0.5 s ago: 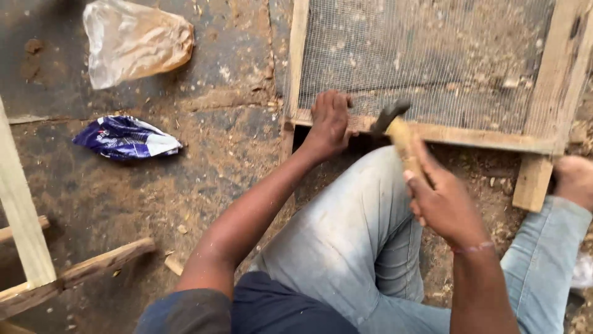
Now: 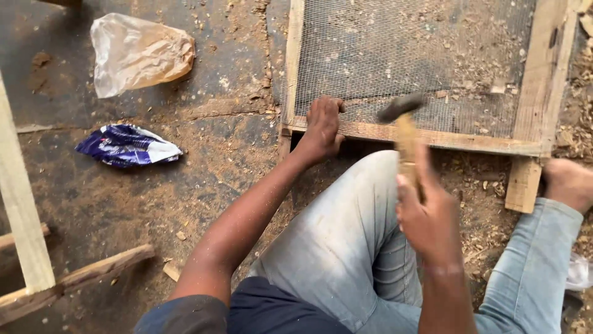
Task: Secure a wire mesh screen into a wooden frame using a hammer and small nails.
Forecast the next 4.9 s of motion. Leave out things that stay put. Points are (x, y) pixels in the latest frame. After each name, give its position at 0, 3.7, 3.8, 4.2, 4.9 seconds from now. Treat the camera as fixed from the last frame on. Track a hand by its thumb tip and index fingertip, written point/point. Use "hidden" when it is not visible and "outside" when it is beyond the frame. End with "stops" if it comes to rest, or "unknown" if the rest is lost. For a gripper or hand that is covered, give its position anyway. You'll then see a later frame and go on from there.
hammer with wooden handle: (407, 139) (384, 212) stops
left hand: (338, 131)/(340, 107) (328, 146)/(333, 122) (327, 146)/(330, 123) (327, 143)/(318, 132) (318, 142)/(320, 130)

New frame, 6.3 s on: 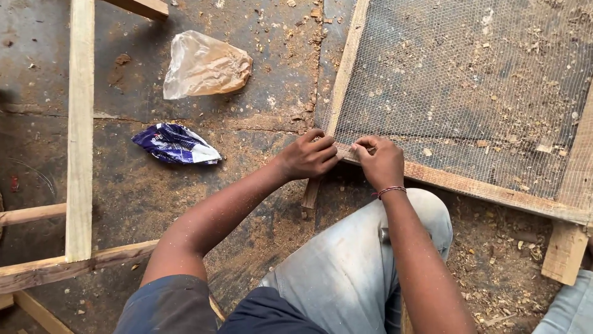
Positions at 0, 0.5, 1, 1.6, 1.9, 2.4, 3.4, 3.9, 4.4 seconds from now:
left hand: (334, 157)/(333, 154) (340, 159)/(335, 153) (343, 169)/(346, 159) (352, 165)/(352, 155) (354, 161)/(354, 156) (359, 163)/(353, 160) (353, 154)/(345, 150) (355, 158)/(351, 146) (358, 154)/(355, 150)
right hand: (354, 147)/(357, 145) (355, 148)/(357, 147) (357, 154)/(360, 150) (357, 154)/(359, 153) (359, 153)/(361, 154) (360, 157)/(361, 157) (371, 157)/(372, 155) stops

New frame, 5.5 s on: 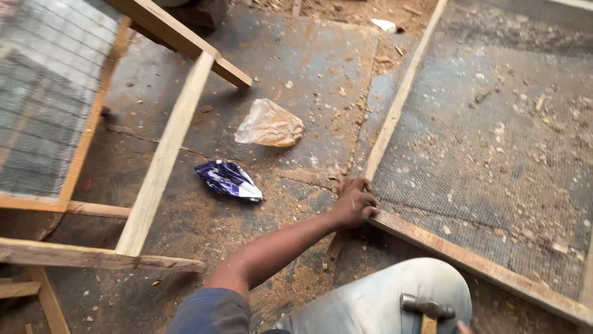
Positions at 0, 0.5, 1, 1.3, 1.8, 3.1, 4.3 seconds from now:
hammer with wooden handle: (428, 317) (426, 309) (398, 191) (377, 188) (366, 189) (380, 163) (370, 179)
left hand: (377, 213)/(375, 209) (375, 216)/(375, 209) (372, 216)/(373, 211) (370, 216)/(372, 211) (365, 214)/(373, 210) (356, 209)/(349, 192) (355, 206)/(350, 191)

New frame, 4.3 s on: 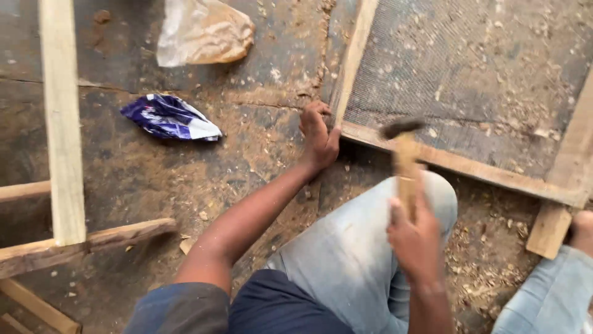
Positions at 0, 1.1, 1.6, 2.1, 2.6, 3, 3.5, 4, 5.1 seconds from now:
hammer with wooden handle: (406, 162) (399, 259) (396, 260) (408, 259) (378, 251) (369, 237) (378, 220) (393, 227) (390, 223)
left hand: (336, 125)/(327, 109) (445, 90)/(433, 42) (445, 92)/(436, 41) (439, 111)/(452, 65) (469, 113)/(471, 61) (475, 110)/(479, 57) (466, 111)/(475, 67) (448, 123)/(462, 79) (461, 105)/(455, 57)
right hand: (393, 197)/(419, 162) (391, 294)/(397, 279) (390, 297)/(401, 274) (406, 296)/(412, 272) (377, 288)/(382, 268) (372, 276)/(375, 257) (383, 259)/(382, 244) (382, 263)/(386, 247) outside

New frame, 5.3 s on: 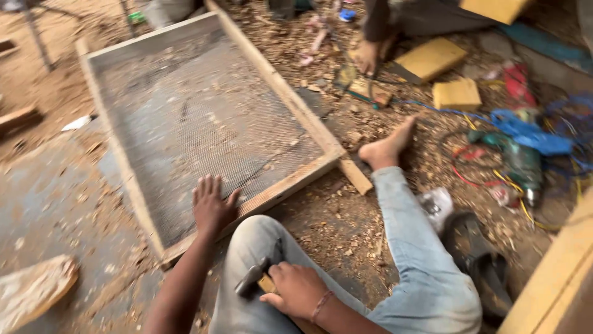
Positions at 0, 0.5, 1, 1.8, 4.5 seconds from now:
left hand: (239, 191)/(218, 175) (236, 195)/(214, 179) (236, 193)/(214, 179) (254, 152)/(218, 119) (200, 326)/(186, 315)
right hand: (400, 121)/(409, 117) (407, 107)/(411, 113) (406, 109)/(411, 114) (410, 114)/(409, 117) (338, 148)/(345, 143)

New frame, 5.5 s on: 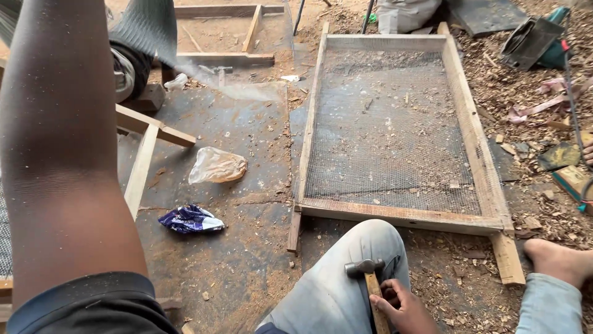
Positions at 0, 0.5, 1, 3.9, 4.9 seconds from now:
right hand: (373, 296)/(382, 290) (375, 299)/(384, 292) (377, 298)/(387, 290) (363, 316)/(376, 297) (365, 307)/(381, 300)

